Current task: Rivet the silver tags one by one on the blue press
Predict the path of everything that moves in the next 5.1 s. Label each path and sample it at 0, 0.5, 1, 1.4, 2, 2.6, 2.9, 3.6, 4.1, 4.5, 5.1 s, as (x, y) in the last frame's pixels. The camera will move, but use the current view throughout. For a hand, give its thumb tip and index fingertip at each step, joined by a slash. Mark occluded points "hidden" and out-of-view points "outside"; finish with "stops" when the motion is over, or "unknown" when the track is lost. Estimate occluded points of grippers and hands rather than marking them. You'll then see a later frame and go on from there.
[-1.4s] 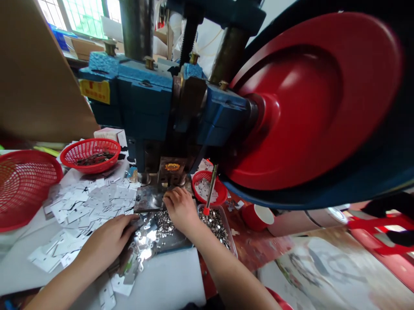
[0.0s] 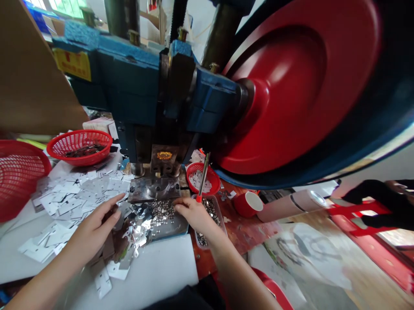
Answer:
silver tag: (123, 202) (118, 216) (134, 206) (158, 184) (158, 186) (158, 180) hidden hidden hidden hidden hidden
silver tag: hidden hidden hidden hidden hidden hidden (150, 192) (147, 209) (146, 198) (150, 182) (156, 180)
left hand: (122, 210)/(124, 197) (119, 217)/(119, 214) (134, 206)/(135, 208) (151, 182)/(152, 182) (152, 184)/(152, 185) (154, 177)/(158, 175) (145, 195)/(147, 194) (144, 210)/(147, 209) (140, 200)/(142, 197) (145, 183)/(146, 181) (152, 177)/(153, 177)
right hand: (177, 205)/(171, 203) (161, 182)/(156, 179) (167, 184)/(156, 181) (167, 179)/(161, 177) (166, 179)/(159, 177) (162, 178)/(158, 171) (172, 186)/(167, 184) (173, 200)/(169, 194) (165, 184)/(162, 184) (157, 179)/(157, 177) (167, 184)/(158, 179)

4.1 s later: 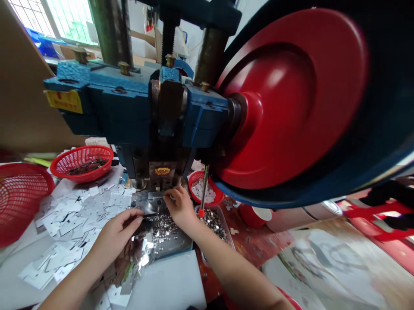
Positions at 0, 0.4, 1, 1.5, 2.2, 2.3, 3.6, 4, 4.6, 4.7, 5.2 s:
silver tag: (147, 214) (151, 197) (157, 195) (157, 193) (159, 195) (159, 195) hidden hidden hidden hidden hidden
left hand: (141, 217)/(144, 213) (146, 198)/(147, 196) (153, 191)/(154, 190) (153, 191)/(155, 189) (113, 227)/(113, 219) (107, 229)/(108, 221) (125, 235)/(121, 234) (124, 233)/(121, 233) (124, 232)/(120, 229) (123, 232)/(119, 229) (122, 234)/(118, 232)
right hand: (166, 197)/(163, 198) (159, 192)/(158, 190) (168, 197)/(159, 193) (166, 199)/(160, 196) (204, 209)/(193, 210) (203, 209)/(194, 204) (202, 219)/(198, 210) (182, 242)/(178, 241) (171, 217)/(167, 218) (166, 204)/(162, 205) (160, 191)/(158, 189)

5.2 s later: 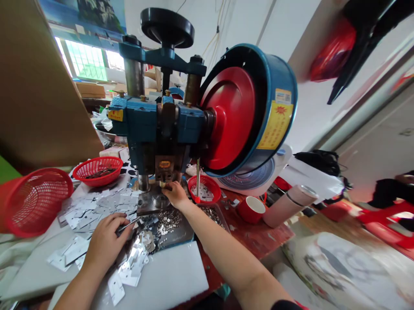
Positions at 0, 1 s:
silver tag: (130, 223) (164, 188)
left hand: (133, 223)/(129, 224) (162, 190)/(163, 188)

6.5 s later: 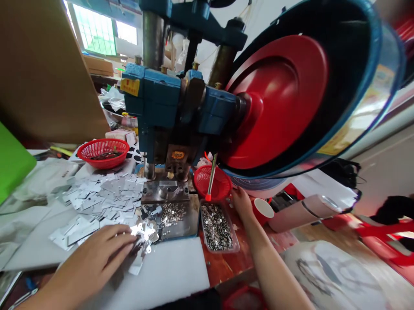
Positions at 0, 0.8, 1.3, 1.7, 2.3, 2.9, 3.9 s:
silver tag: hidden (159, 208) (158, 201) (157, 188) (168, 181) (167, 182) (171, 183)
left hand: (129, 246)/(137, 238) (157, 209)/(160, 207) (153, 202)/(155, 198) (153, 188)/(153, 186) (164, 179)/(164, 179) (163, 180)/(165, 179) (159, 195)/(161, 188)
right hand: (232, 191)/(232, 187) (189, 199)/(185, 197) (184, 200)/(182, 201) (172, 182)/(171, 183) (175, 183)/(170, 181) (167, 188)/(168, 183) (213, 192)/(202, 192)

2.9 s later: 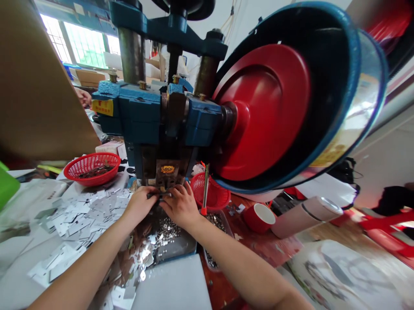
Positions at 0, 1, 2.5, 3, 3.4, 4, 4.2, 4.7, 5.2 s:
silver tag: hidden hidden (123, 211) (123, 210) (122, 220) (125, 221) (125, 220) (127, 222) (150, 215)
left hand: (157, 193)/(159, 192) (152, 212)/(154, 203) (123, 214)/(121, 210) (122, 213)/(120, 213) (125, 219)/(124, 217) (121, 224)/(122, 217) (119, 224)/(118, 219) (121, 227)/(124, 222) (143, 220)/(144, 211)
right hand: (161, 203)/(161, 197) (208, 204)/(197, 205) (184, 221)/(181, 223) (167, 199)/(165, 198) (168, 202)/(163, 197) (186, 200)/(182, 199) (185, 203)/(182, 202) (181, 211)/(179, 211) (157, 220)/(152, 214)

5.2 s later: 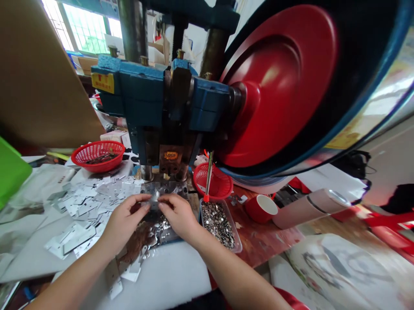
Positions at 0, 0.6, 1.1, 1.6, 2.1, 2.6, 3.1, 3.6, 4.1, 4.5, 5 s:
silver tag: (154, 200) (166, 180) (165, 184) (165, 184) hidden hidden hidden hidden hidden hidden hidden
silver tag: hidden hidden (149, 232) (149, 212) (160, 183) (164, 182) (165, 182) (168, 183) (168, 183) (192, 173) hidden
left hand: (148, 203)/(148, 196) (164, 181)/(168, 176) (149, 234)/(150, 233) (151, 212)/(149, 215) (156, 184)/(156, 183) (161, 180)/(161, 178) (162, 180)/(163, 179) (143, 177)/(142, 173) (113, 189)/(114, 186) (138, 200)/(139, 183) (130, 197)/(129, 190)
right hand: (160, 204)/(156, 198) (171, 181)/(169, 175) (194, 200)/(189, 200) (183, 198)/(181, 202) (166, 183)/(165, 183) (164, 190)/(164, 184) (167, 191)/(165, 185) (210, 189)/(195, 187) (189, 182)/(185, 180) (196, 176)/(193, 178) (181, 207)/(180, 211)

